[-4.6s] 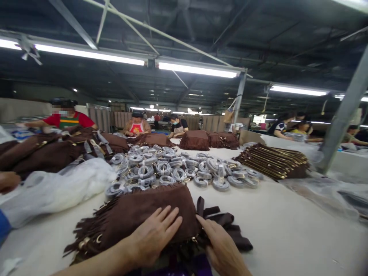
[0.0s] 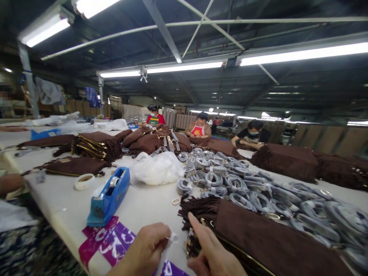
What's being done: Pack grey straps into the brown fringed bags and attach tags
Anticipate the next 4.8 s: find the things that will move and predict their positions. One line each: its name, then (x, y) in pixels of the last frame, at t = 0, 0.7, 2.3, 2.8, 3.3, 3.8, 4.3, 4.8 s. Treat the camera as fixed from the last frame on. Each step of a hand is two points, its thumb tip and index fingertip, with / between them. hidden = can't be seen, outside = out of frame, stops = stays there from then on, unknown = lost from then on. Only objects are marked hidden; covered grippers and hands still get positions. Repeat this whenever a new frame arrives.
brown fringed bag: (267, 238) (267, 238) (267, 238) (267, 238) (273, 248) (271, 241) (267, 242) (241, 219)
white paper strip: (166, 251) outside (142, 218) (146, 209) stops
left hand: (164, 240)/(162, 251) outside (138, 209)/(144, 200) unknown
right hand: (188, 253)/(183, 222) (184, 254)/(187, 273) (263, 274)/(248, 260) unknown

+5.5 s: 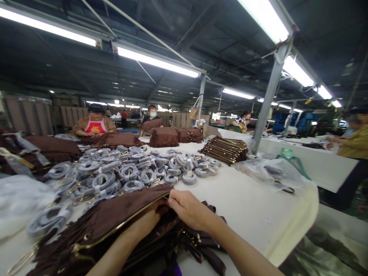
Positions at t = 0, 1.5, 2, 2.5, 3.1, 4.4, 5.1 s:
brown fringed bag: (118, 219) (134, 208) (137, 210) (140, 212) (118, 217) (114, 221) (123, 213)
coiled grey strap with gold clasp: (49, 221) (49, 221) (52, 223) (55, 208) (150, 230) (156, 239) (157, 233)
left hand: (164, 207)/(172, 202) (150, 211)/(154, 215) (40, 229)/(50, 230) (45, 204)/(52, 207) (153, 201)/(159, 192) (164, 187)/(163, 197) (173, 200)/(170, 205)
right hand: (171, 199)/(175, 208) (161, 206)/(160, 211) unknown

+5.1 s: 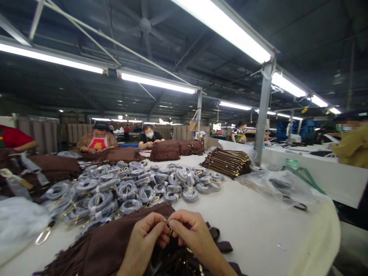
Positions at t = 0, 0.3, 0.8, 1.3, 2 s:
brown fringed bag: (118, 239) (115, 242) (114, 247) stops
coiled grey strap with gold clasp: (154, 264) hidden hidden hidden outside
left hand: (170, 223)/(167, 229) (169, 225)/(166, 234) (170, 225)/(165, 237) stops
right hand: (169, 221)/(169, 229) (168, 222)/(167, 230) (168, 224)/(169, 236) (168, 224)/(169, 237) (170, 238)/(170, 245)

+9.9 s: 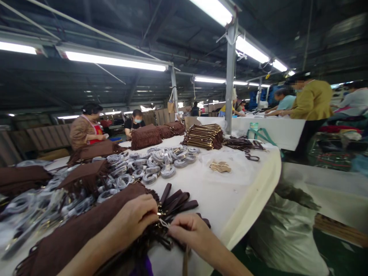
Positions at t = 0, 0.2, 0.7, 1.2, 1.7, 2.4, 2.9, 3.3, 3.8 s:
brown fringed bag: (86, 230) (90, 224) (92, 221) (96, 218) (94, 222) (92, 223) (94, 220) (95, 218) (97, 218)
brown paper tag with white string: (186, 259) (199, 240) (191, 234) (183, 229) (176, 224) (175, 220) (178, 221) stops
left hand: (156, 218)/(155, 223) (157, 207)/(156, 206) (152, 197)/(155, 195) (151, 196)/(155, 194) (149, 197)/(152, 200) (152, 192)/(152, 201) (153, 192)/(152, 200) (153, 192)/(155, 196) (149, 191)/(147, 193)
right hand: (170, 231)/(173, 241) (174, 212)/(173, 219) (169, 207)/(168, 214) (160, 199)/(162, 206) (166, 188)/(165, 192) (160, 190)/(161, 195) (154, 200)/(153, 208) (152, 195)/(151, 204) (150, 196)/(148, 203)

